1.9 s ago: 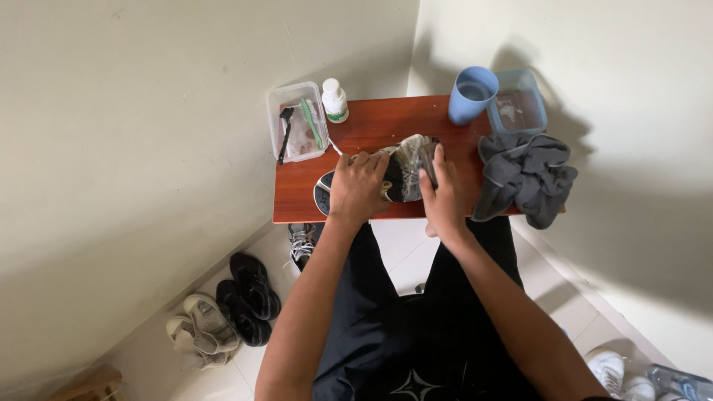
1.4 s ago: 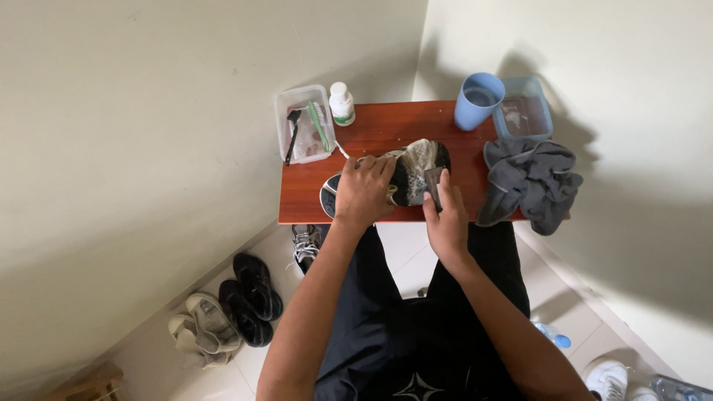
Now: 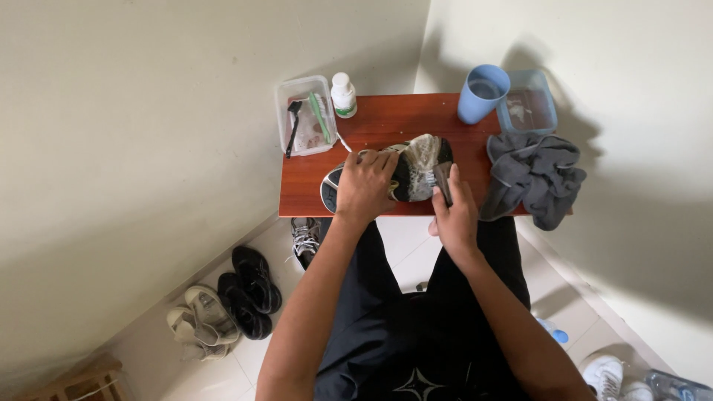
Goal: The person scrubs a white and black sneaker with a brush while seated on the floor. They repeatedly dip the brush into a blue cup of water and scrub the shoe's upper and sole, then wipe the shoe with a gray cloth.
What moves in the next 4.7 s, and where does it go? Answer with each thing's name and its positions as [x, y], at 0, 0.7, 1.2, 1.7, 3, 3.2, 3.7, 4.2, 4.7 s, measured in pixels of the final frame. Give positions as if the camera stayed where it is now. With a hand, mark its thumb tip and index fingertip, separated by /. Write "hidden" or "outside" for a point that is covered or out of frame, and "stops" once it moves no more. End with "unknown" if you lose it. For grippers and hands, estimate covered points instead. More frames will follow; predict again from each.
brown scrub brush with white bristles: [442, 183] [427, 198] [446, 193] [428, 193] [439, 157] [439, 140] [444, 192] [430, 149] [432, 177]
right hand: [436, 190]/[454, 164] [422, 207]/[438, 179] [439, 200]/[461, 177] [422, 204]/[438, 177] [433, 161]/[452, 135] [434, 145]/[451, 120] [438, 201]/[457, 175] [425, 157]/[442, 130] [426, 185]/[444, 158]

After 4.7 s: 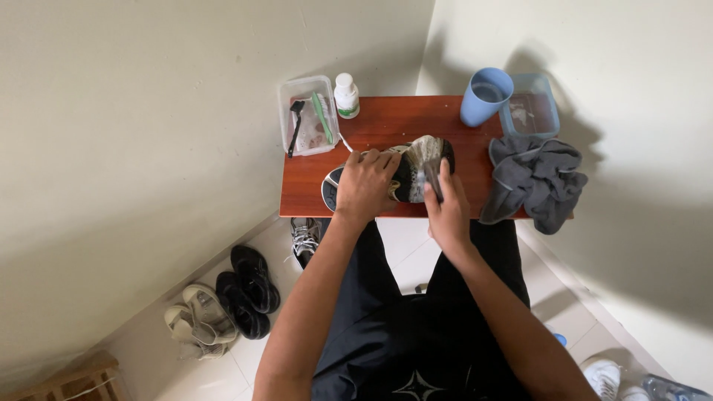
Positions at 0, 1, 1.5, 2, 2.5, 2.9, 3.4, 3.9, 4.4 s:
brown scrub brush with white bristles: [433, 178] [439, 159] [438, 192] [433, 144] [442, 199] [432, 144] [434, 196] [433, 149] [442, 158]
right hand: [428, 186]/[445, 159] [432, 167]/[453, 140] [431, 204]/[447, 175] [430, 149]/[444, 126] [438, 210]/[453, 184] [429, 149]/[444, 124] [430, 205]/[445, 179] [427, 156]/[445, 128] [437, 163]/[457, 137]

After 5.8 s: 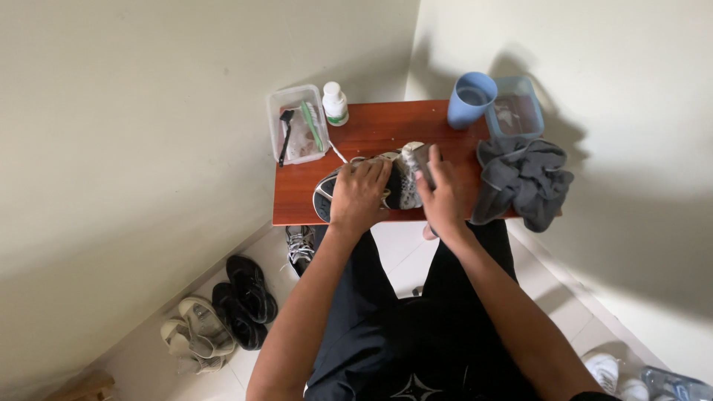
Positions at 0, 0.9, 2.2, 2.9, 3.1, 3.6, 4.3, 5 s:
brown scrub brush with white bristles: [422, 166] [433, 179] [428, 195] [423, 195] [432, 179] [427, 154] [417, 177] [427, 196]
right hand: [416, 174]/[431, 145] [427, 186]/[447, 159] [421, 204]/[435, 178] [417, 205]/[431, 178] [427, 186]/[444, 160] [418, 163]/[434, 135] [413, 184]/[425, 155] [424, 206]/[440, 178]

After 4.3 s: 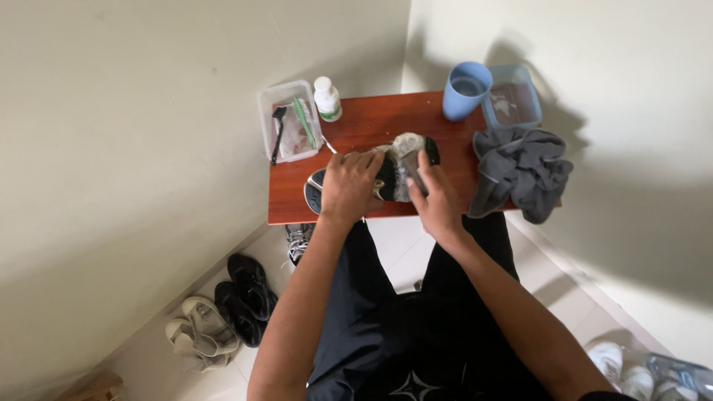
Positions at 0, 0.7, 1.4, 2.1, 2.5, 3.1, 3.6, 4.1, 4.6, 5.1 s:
brown scrub brush with white bristles: [413, 172] [424, 191] [428, 189] [415, 195] [430, 185] [420, 193] [432, 185] [428, 183] [424, 182] [421, 195]
right hand: [409, 179]/[421, 149] [421, 201]/[437, 172] [422, 197]/[438, 170] [409, 206]/[419, 177] [424, 195]/[440, 167] [413, 205]/[426, 175] [426, 192]/[442, 164] [422, 189]/[440, 161] [417, 191]/[432, 162] [415, 204]/[431, 175]

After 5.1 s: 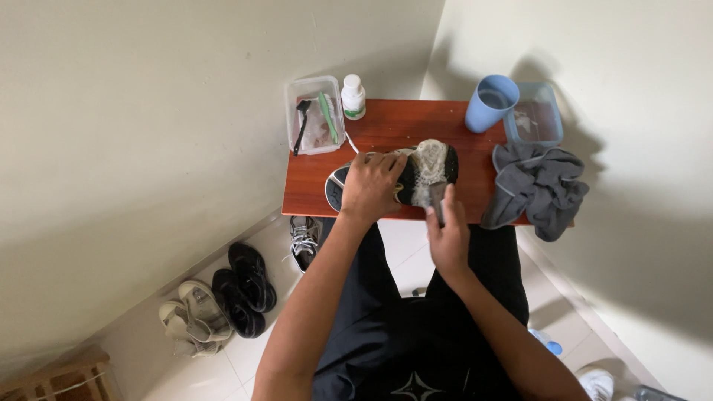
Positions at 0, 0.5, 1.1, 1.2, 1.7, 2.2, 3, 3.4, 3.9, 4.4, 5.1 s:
brown scrub brush with white bristles: [437, 200] [448, 199] [415, 214] [421, 213] [436, 186] [441, 206] [436, 208] [428, 211] [436, 208] [425, 160] [453, 197]
right hand: [430, 209]/[449, 182] [440, 206]/[466, 185] [395, 224]/[427, 200] [401, 219]/[435, 205] [421, 193]/[454, 174] [447, 202]/[468, 202] [441, 197]/[455, 203] [431, 201]/[438, 206] [433, 207]/[450, 197] [417, 169]/[434, 140] [457, 193]/[450, 183]

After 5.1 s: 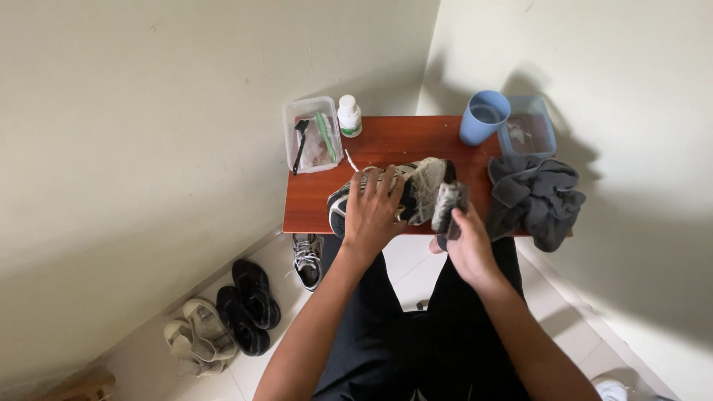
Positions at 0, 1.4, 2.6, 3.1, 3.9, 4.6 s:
white and black sneaker: [401, 196] [394, 183] stops
brown scrub brush with white bristles: [450, 209] [443, 170] [412, 184] [411, 181] [300, 196] [307, 195]
left hand: [402, 224]/[400, 179] [401, 199]/[401, 186] [392, 207]/[389, 208] [403, 213]/[387, 196] [309, 223]/[286, 212] [316, 215]/[293, 207]
right hand: [454, 206]/[446, 195] [452, 172]/[443, 151] [420, 193]/[415, 173] [420, 190]/[413, 168] [294, 214]/[301, 185] [297, 216]/[322, 200]

